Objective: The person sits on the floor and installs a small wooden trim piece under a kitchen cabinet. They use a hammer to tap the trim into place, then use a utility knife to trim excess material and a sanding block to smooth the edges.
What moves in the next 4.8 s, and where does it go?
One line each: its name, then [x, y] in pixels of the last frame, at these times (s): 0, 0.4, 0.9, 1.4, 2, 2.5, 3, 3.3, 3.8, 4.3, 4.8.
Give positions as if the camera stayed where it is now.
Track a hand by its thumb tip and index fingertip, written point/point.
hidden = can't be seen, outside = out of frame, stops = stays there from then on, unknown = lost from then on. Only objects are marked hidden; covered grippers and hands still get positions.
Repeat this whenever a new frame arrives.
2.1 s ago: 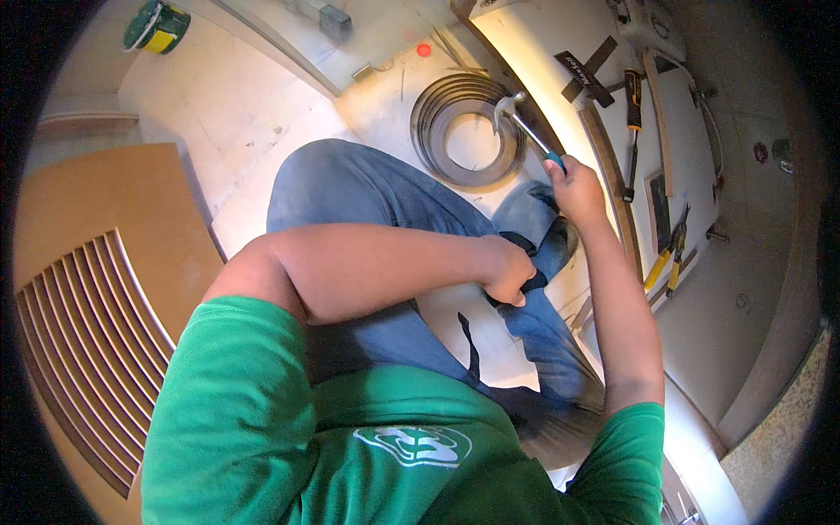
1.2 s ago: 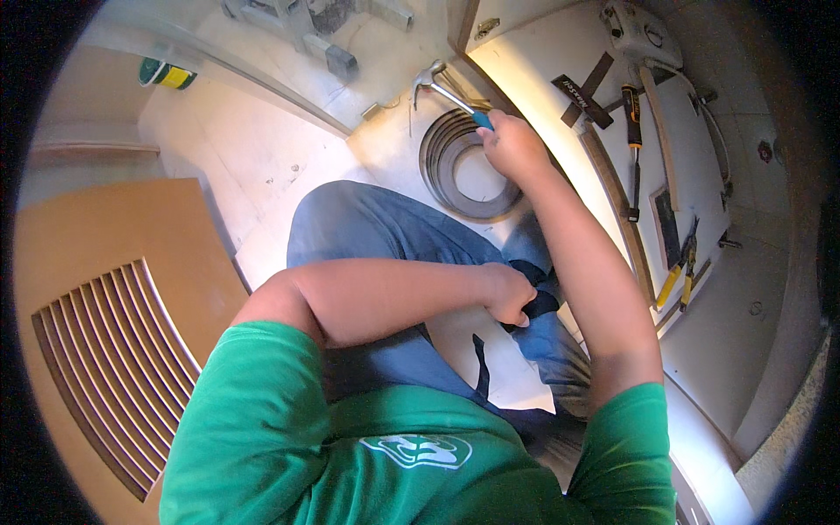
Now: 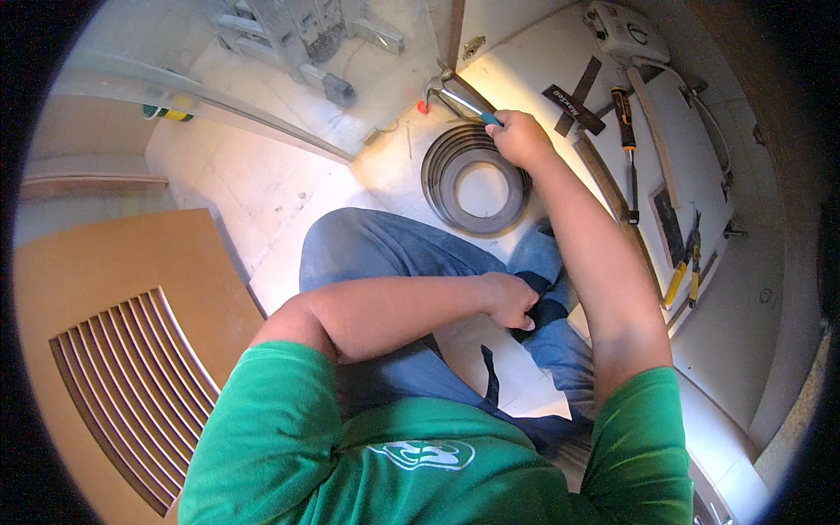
claw hammer with teal handle: [471, 108] [472, 110] [496, 167] [515, 158] [552, 211] [607, 360] [601, 357] [599, 356] [598, 355] [616, 388] [659, 432]
left hand: [530, 330]/[520, 310] [531, 330]/[520, 312] [535, 330]/[525, 312] [537, 329]/[527, 310] [537, 332]/[526, 323] [513, 342]/[524, 341] [479, 480]/[467, 451] unknown
right hand: [489, 126]/[493, 125] [489, 129]/[494, 127] [514, 190]/[524, 188] [527, 184]/[539, 184] [564, 238]/[570, 234] [603, 375]/[595, 375] [595, 364]/[589, 376] [588, 364]/[582, 373] [586, 364]/[578, 372] [613, 396]/[607, 390] [653, 450]/[647, 441]

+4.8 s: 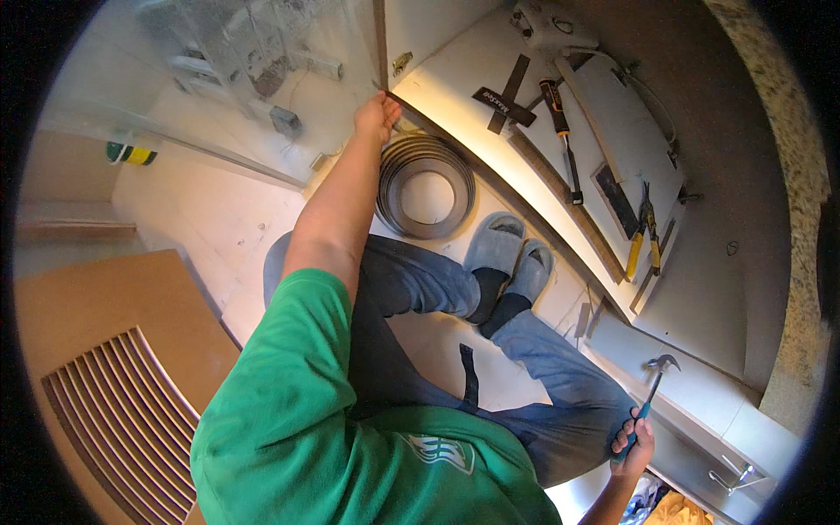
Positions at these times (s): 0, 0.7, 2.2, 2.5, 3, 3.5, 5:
claw hammer with teal handle: [648, 400] [642, 400] [642, 398] [641, 398] [614, 296] [596, 165] [607, 173]
flat dark scraper with white lettering: [504, 106] [504, 106] [504, 106] [504, 106] [513, 109] [515, 114] [584, 348]
left hand: [381, 94]/[386, 94] [391, 98]/[399, 102] [385, 90]/[391, 96] [390, 98]/[403, 108] [500, 132]/[506, 125] [497, 124]/[506, 102] [509, 330]/[533, 303]
right hand: [646, 419]/[638, 411] [640, 419]/[633, 409] [639, 418]/[633, 408] [639, 417]/[633, 409] [604, 334]/[611, 320] [594, 189]/[599, 182] [581, 351]/[588, 328]

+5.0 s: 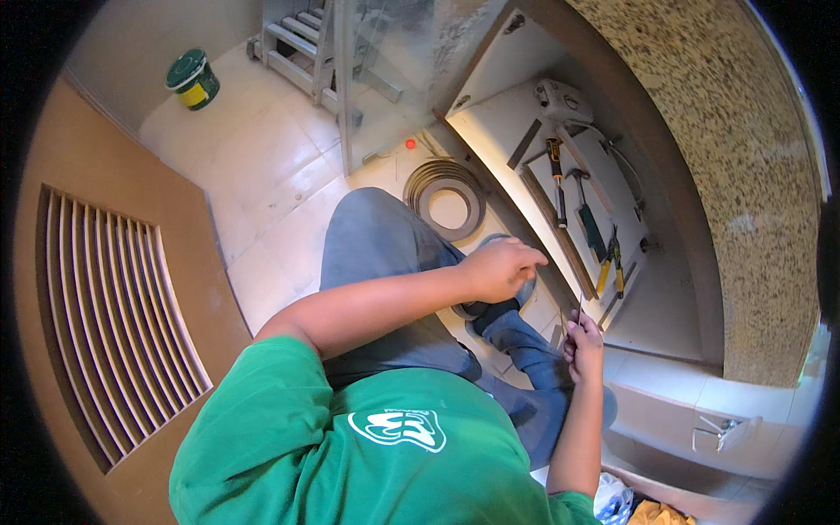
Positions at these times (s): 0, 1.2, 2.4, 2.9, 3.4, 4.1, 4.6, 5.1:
flat dark scraper with white lettering: [572, 322] [545, 328] [540, 323] [538, 323] [539, 325] [557, 333] stops
right hand: [569, 325]/[572, 313] [540, 339]/[550, 331] [539, 337]/[550, 327] [537, 338]/[549, 329] [537, 339]/[548, 328] [548, 344]/[559, 331] stops

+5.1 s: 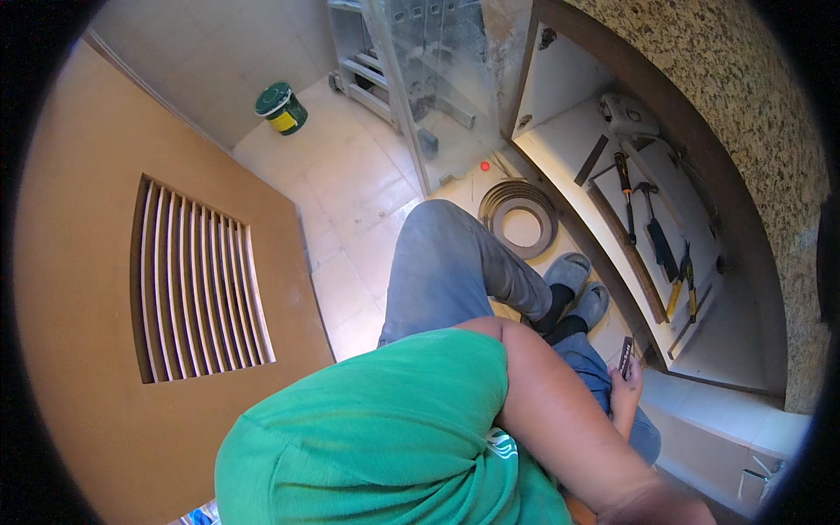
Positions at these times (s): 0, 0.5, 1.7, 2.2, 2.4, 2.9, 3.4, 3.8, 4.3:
flat dark scraper with white lettering: [626, 358] [623, 359] [590, 276] [589, 287] [593, 290] [603, 298] [649, 338] [662, 384] [658, 385]
right hand: [611, 368]/[621, 357] [609, 365]/[621, 355] [573, 280]/[579, 277] [577, 286]/[578, 286] [581, 294]/[582, 293] [609, 294]/[598, 293] [662, 331]/[645, 324] [676, 380]/[661, 368] [671, 381]/[654, 372]

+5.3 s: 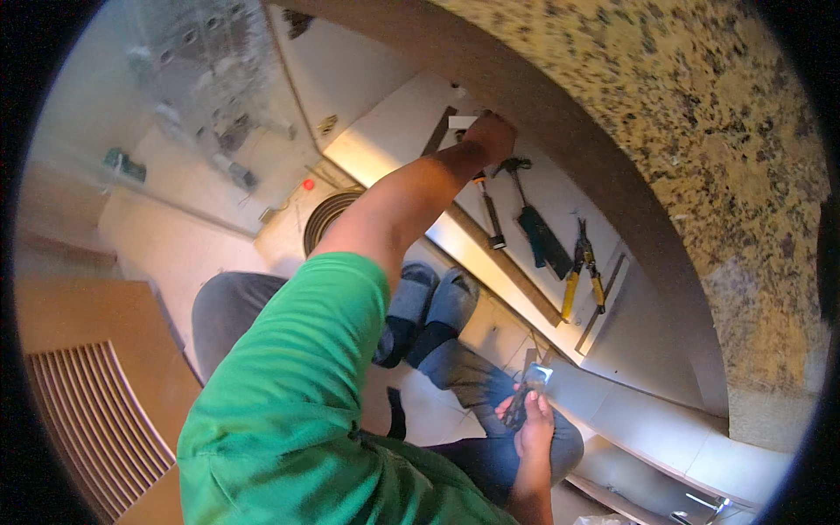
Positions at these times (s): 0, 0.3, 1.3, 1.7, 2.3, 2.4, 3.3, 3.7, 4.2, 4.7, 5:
flat dark scraper with white lettering: [528, 394] [516, 397] [447, 365] [441, 365] [412, 291] [396, 257] [530, 396] [508, 445] [510, 458] [476, 446] [396, 306]
wooden trim strip with white face: [491, 125] [401, 165] [299, 206] [297, 203] [300, 203] [300, 203] [288, 205] [248, 228] [256, 240] [284, 236] [296, 217]
left hand: [504, 140]/[509, 125] [404, 175]/[392, 159] [318, 199]/[314, 187] [317, 194]/[314, 184] [324, 191]/[318, 188] [323, 191]/[318, 188] [321, 201]/[313, 191] [291, 236]/[283, 209] [299, 250]/[288, 223] [316, 233]/[308, 218] [324, 207]/[315, 203]
right hand: [535, 391]/[519, 387] [524, 390]/[508, 387] [447, 357]/[441, 360] [444, 353]/[436, 356] [412, 304]/[410, 303] [401, 272]/[401, 275] [547, 399]/[526, 404] [520, 459]/[502, 447] [519, 472]/[503, 457] [465, 469]/[476, 435] [381, 354]/[412, 324]

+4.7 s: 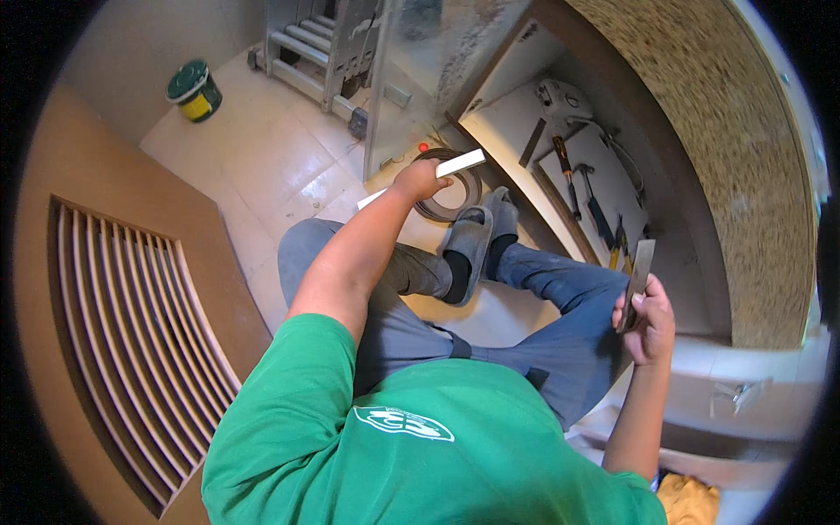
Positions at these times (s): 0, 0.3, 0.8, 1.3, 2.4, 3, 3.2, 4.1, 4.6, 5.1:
flat dark scraper with white lettering: [638, 281] [594, 207] [552, 186] [533, 179] [531, 201] [528, 213] [527, 218] [525, 221] [524, 219] [515, 217]
wooden trim strip with white face: [421, 177] [424, 169] [420, 166] [433, 161] [416, 165] [418, 156] [419, 155] [417, 165] [424, 161] [430, 159]
left hand: [449, 182]/[437, 170] [449, 166]/[436, 161] [444, 158]/[434, 155] [458, 152]/[447, 150] [441, 154]/[427, 151] [442, 147]/[433, 142] [444, 147]/[436, 143] [441, 154]/[431, 151] [448, 151]/[438, 149] [454, 146]/[443, 145]
right hand: [636, 295]/[633, 280] [595, 227]/[591, 223] [549, 208]/[551, 201] [535, 191]/[534, 182] [533, 214]/[533, 203] [531, 227]/[528, 217] [530, 231]/[529, 221] [528, 233]/[524, 222] [524, 231]/[521, 223] [516, 229]/[514, 218]

